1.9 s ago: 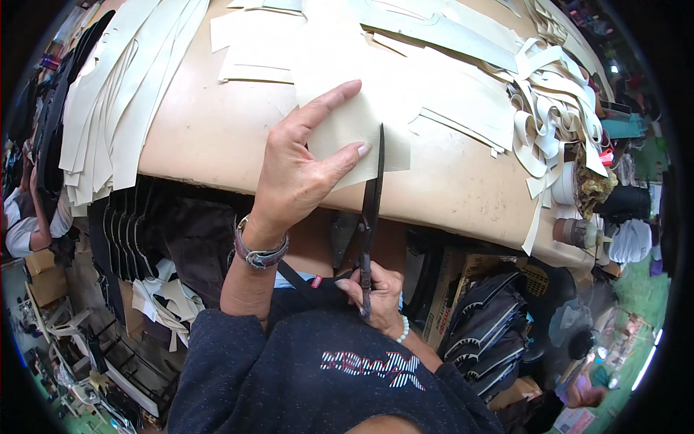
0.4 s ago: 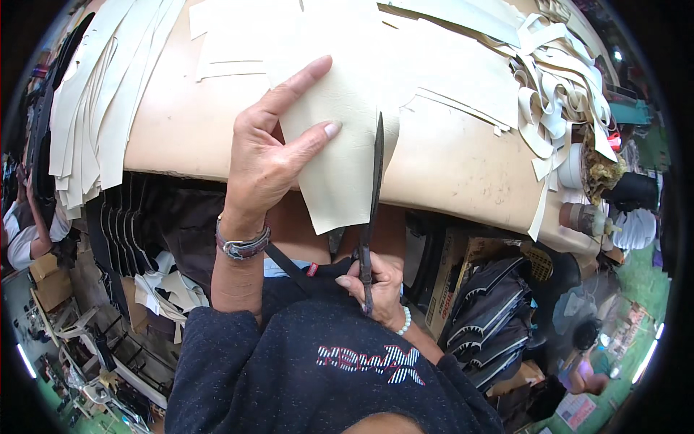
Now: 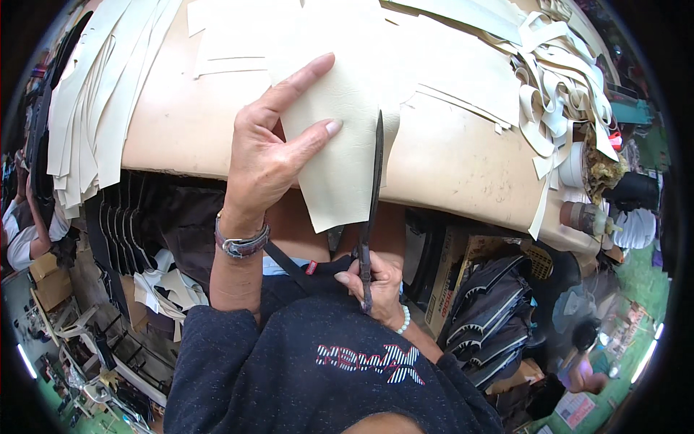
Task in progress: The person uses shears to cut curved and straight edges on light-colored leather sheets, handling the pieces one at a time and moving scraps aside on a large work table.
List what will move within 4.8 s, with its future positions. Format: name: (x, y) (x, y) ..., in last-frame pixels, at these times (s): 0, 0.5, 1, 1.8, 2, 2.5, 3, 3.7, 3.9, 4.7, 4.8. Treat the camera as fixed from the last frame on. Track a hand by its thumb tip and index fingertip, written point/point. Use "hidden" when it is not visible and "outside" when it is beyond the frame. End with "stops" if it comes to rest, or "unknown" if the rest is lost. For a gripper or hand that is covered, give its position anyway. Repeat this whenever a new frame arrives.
large black shears: (370, 217) (370, 221) (386, 227) (385, 221) stops
cream leather sheet: (334, 87) (342, 84) (377, 90) (377, 99) (377, 101) (380, 96) (380, 115) (377, 127) (376, 129) (374, 137) (374, 138)
left hand: (338, 125)/(329, 62) (328, 80)/(320, 22) (365, 105)/(366, 36) (361, 128)/(365, 62) (361, 130)/(363, 62) (375, 112)/(373, 48) (373, 153)/(374, 87) (369, 162)/(374, 102) (364, 166)/(373, 106) (377, 166)/(387, 120) (376, 166)/(386, 119)
right hand: (333, 278)/(355, 277) (337, 280)/(354, 283) (345, 289)/(363, 279) (344, 277)/(358, 270) (343, 278)/(356, 271) (344, 292)/(361, 284) (345, 281)/(359, 263) (345, 282)/(365, 284) stops

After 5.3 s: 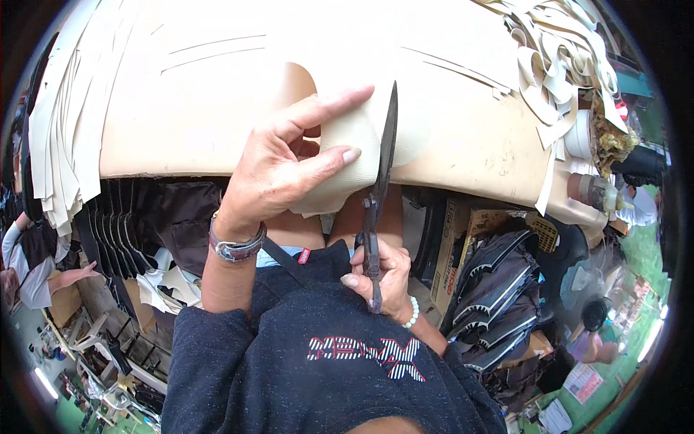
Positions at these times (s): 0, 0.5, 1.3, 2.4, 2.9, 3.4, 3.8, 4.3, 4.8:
cream leather sheet: (349, 117) (349, 97) (347, 100) (347, 108) (353, 114) (354, 116) (336, 109) (331, 107) (333, 115)
left hand: (354, 152)/(366, 93) (352, 162)/(366, 106) (350, 168)/(368, 113) (363, 144)/(356, 75) (361, 147)/(357, 81) (360, 154)/(348, 77) (323, 87)/(321, 26) (324, 132)/(312, 66) (322, 146)/(314, 81)
right hand: (335, 280)/(359, 265) (336, 274)/(361, 264) (342, 266)/(364, 270) (339, 269)/(362, 264) (340, 262)/(362, 265) (339, 260)/(358, 266) (338, 265)/(357, 271) (337, 275)/(356, 276) (331, 281)/(352, 268)

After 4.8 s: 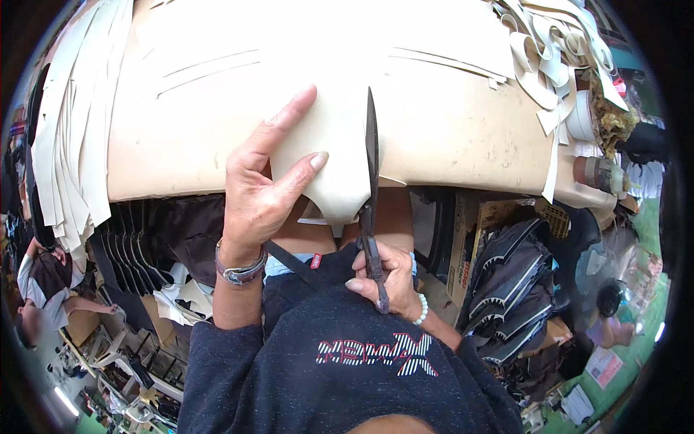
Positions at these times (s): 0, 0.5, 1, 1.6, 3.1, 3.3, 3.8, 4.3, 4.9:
large black shears: (369, 207) (369, 204) (367, 203) (367, 203) (366, 199) (366, 198) (368, 200) (374, 184) (375, 186)
cream leather sheet: (329, 125) (332, 133) (330, 136) (331, 137) hidden (324, 123) (331, 126) (339, 137) (341, 144)
left hand: (321, 156)/(306, 93) (323, 171)/(313, 107) (323, 174)/(312, 109) (322, 173)/(312, 113) unknown
right hand: (343, 286)/(363, 271) (339, 277)/(363, 267) (339, 271)/(364, 270) (341, 269)/(363, 272) (337, 265)/(362, 267) (337, 262)/(363, 267) (338, 270)/(363, 268) (337, 259)/(363, 249) (340, 249)/(362, 253)

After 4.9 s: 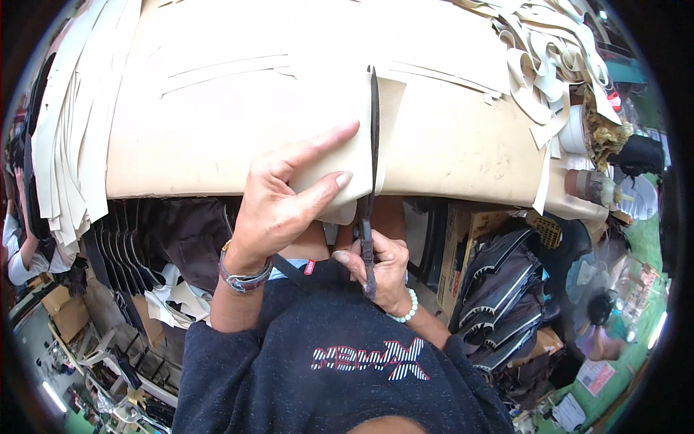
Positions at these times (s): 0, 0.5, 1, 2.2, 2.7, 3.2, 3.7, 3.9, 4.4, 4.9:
large black shears: (369, 195) (444, 19) outside outside outside outside outside outside outside outside
cream leather sheet: (338, 154) (334, 51) (310, 91) (80, 98) stops
cream leather sheet: hidden (327, 36) (327, 36) (327, 36) (327, 36) (323, 42) (365, 8) stops
long cream leather offcut strip: hidden hidden (354, 145) (354, 145) (354, 145) (354, 145) (299, 86) (297, 70) hidden (599, 42)
left hand: (342, 178)/(351, 128) (349, 74)/(370, 24) (312, 61)/(324, 7) (122, 40)/(126, 3) (164, 25)/outside (232, 40)/(225, 22) (296, 27)/(256, 26) (308, 33)/(282, 36) unknown
right hand: (333, 256)/(354, 260) (426, 78)/(415, 90) (408, 8)/(413, 32) (419, 13)/(422, 40) (412, 11)/(411, 34) (435, 10)/(429, 36) (419, 5)/(419, 31) (395, 7)/(401, 37) (401, 21)/(421, 41) (411, 20)/(420, 37)

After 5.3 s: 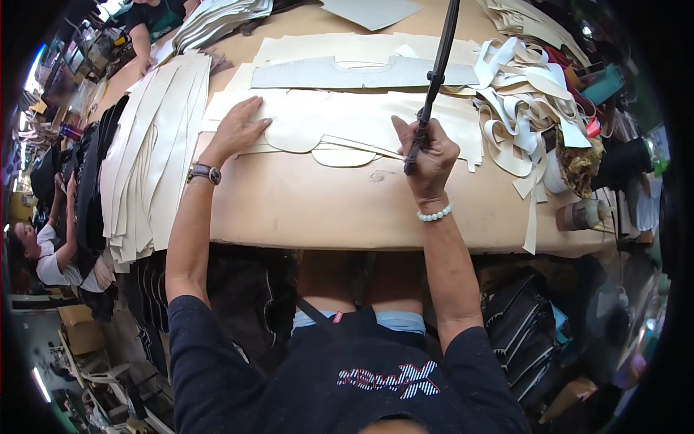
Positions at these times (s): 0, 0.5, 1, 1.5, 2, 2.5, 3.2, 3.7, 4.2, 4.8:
large black shears: (435, 80) (430, 82) (442, 84) (421, 155) (379, 291) (371, 276) (369, 274) (369, 275) (371, 283) (372, 277)
cream leather sheet: (314, 119) (312, 117) (258, 31) (265, 142) (291, 162) (289, 160) (293, 162) (295, 164) (298, 173) (313, 194)
left hand: (265, 123)/(258, 97) (264, 119)/(269, 80) (209, 30)/(218, 25) (279, 181)/(250, 157) (322, 202)/(303, 166) (323, 217)/(294, 170) (322, 217)/(298, 170) (325, 221)/(304, 174) (299, 196)/(280, 159) (312, 218)/(299, 179)
right hand: (397, 123)/(408, 133) (393, 125)/(408, 138) (398, 125)/(412, 139) (385, 207)/(393, 216) (363, 349)/(378, 334) (350, 343)/(368, 322) (348, 341)/(366, 321) (349, 332)/(367, 325) (355, 339)/(371, 330) unknown

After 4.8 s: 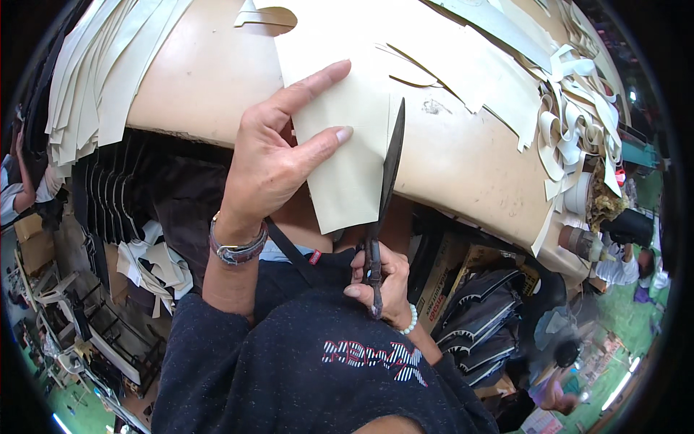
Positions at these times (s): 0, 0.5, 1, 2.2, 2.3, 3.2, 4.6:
large black shears: (375, 222) (379, 217) (379, 220) (378, 191) (378, 190) stops
cream leather sheet: (342, 98) (348, 101) (348, 75) (349, 75) (349, 74) (357, 69) (347, 110)
left hand: (347, 130)/(345, 67) (352, 136)/(350, 72) (339, 67)/(329, 11) (338, 105)/(338, 44) (338, 106)/(339, 44) (360, 97)/(362, 29) (350, 153)/(362, 89)

